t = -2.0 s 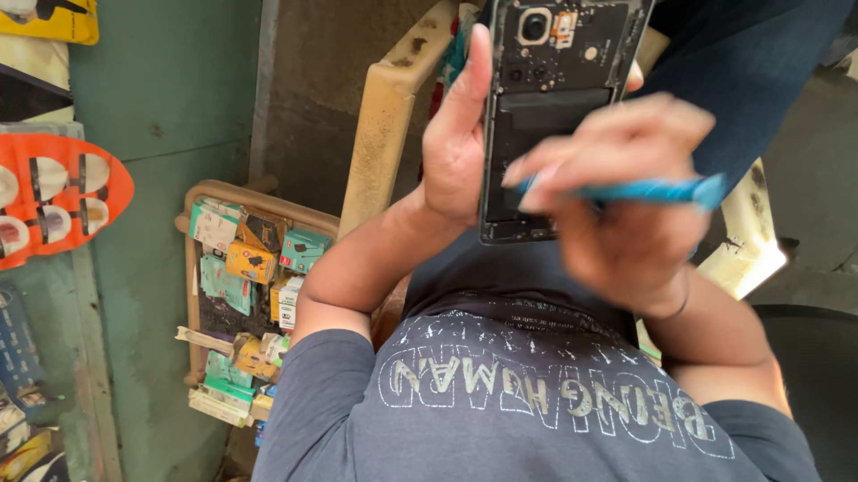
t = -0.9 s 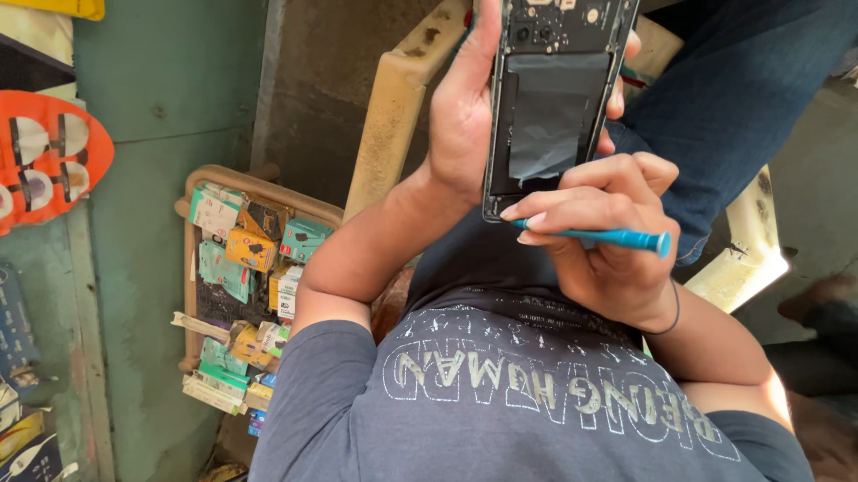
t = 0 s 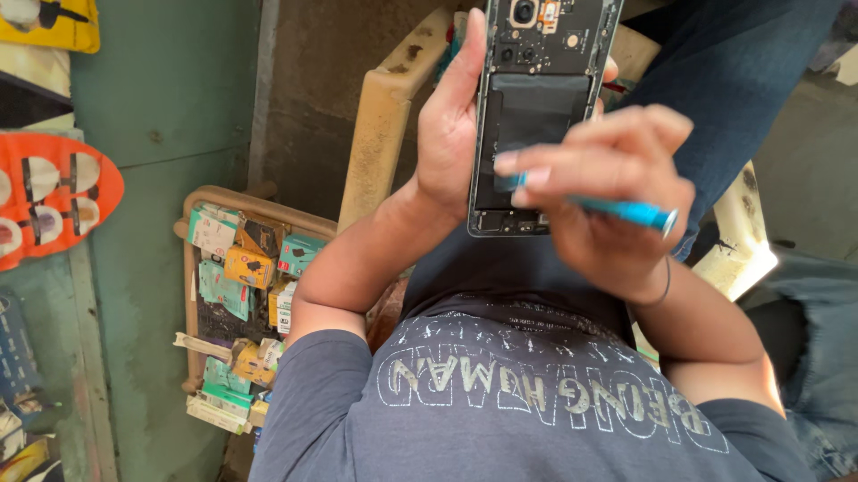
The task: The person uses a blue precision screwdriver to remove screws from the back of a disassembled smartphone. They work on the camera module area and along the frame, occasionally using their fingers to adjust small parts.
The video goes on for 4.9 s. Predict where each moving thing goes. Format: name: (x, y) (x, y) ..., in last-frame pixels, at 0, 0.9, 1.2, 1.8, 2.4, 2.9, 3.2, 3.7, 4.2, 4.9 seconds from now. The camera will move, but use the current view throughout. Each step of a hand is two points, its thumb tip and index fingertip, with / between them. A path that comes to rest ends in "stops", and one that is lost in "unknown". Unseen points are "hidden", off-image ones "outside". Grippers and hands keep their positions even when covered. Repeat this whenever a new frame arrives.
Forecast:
smartphone with back cover removed: (539, 107) (551, 131) (553, 135) (557, 136) (557, 136) (555, 139) (558, 137) (556, 133) (560, 130) (564, 122)
blue precision screwdriver: (585, 199) (674, 89) (666, 105) (639, 151) (654, 158) (643, 155) (624, 182) (608, 202) (603, 223) (584, 250)
left hand: (465, 23)/(573, 48) (486, 47)/(563, 80) (489, 50)/(580, 77) (493, 51)/(570, 96) (493, 49)/(572, 89) (492, 52)/(570, 98) (491, 49)/(567, 99) (488, 48)/(561, 90) (493, 38)/(599, 88) (496, 30)/(596, 78)
right hand: (510, 169)/(538, 172) (571, 93)/(627, 67) (559, 107)/(604, 90) (537, 148)/(581, 137) (549, 145)/(596, 132) (545, 141)/(592, 132) (534, 165)/(570, 152) (522, 184)/(556, 171) (526, 202)/(552, 199) (521, 253)/(535, 237)

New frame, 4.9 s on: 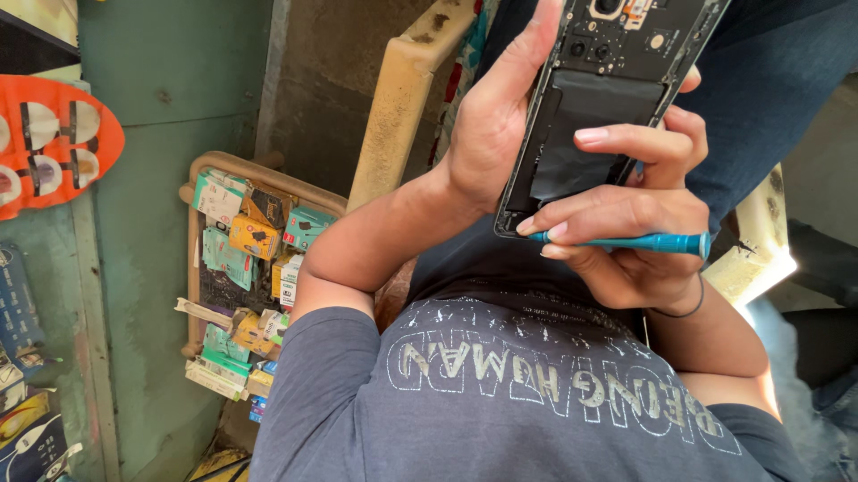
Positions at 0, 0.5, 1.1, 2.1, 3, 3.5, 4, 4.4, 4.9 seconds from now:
smartphone with back cover removed: (597, 104) (590, 102) (572, 95) (535, 89) (521, 87) (520, 88) (536, 106) (550, 122) (550, 136)
blue precision screwdriver: (609, 241) (630, 232) (644, 238) (609, 277) (587, 219) (591, 208) (602, 154) (618, 129) (645, 140)
left hand: outside/(637, 58) (529, 5)/(638, 54) (510, 4)/(625, 41) (453, 14)/(574, 34) (422, 25)/(553, 19) (423, 31)/(550, 26) (452, 52)/(540, 24) (469, 76)/(547, 30) (471, 89)/(554, 42)
right hand: (541, 240)/(558, 224) (560, 239)/(577, 231) (569, 233)/(590, 231) (589, 241)/(590, 230) (582, 174)/(576, 191) (573, 164)/(589, 171) (586, 101)/(602, 108) (598, 79)/(620, 85) (602, 89)/(644, 107)

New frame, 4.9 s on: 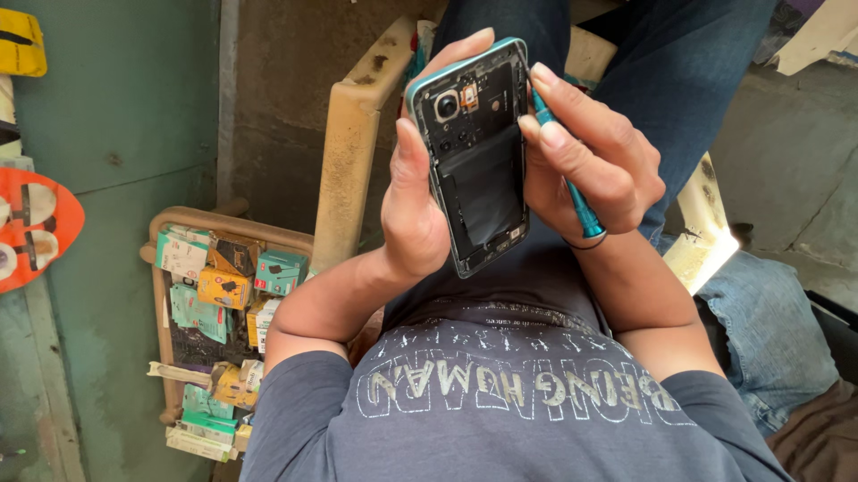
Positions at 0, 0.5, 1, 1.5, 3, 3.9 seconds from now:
smartphone with back cover removed: (477, 158) (480, 168) (488, 158) (481, 144) (465, 144) (479, 161)
blue precision screwdriver: (559, 153) (558, 173) (577, 180) (568, 216) (531, 184) (591, 128)
left hand: (396, 126)/(469, 75) (402, 141)/(470, 85) (420, 153)/(479, 78) (415, 149)/(468, 71) (385, 151)/(442, 73) (395, 154)/(467, 79)
right hand: (517, 111)/(550, 125) (516, 123)/(546, 134) (540, 136)/(573, 150) (530, 170)/(555, 183) (498, 141)/(516, 146) (548, 130)/(604, 118)

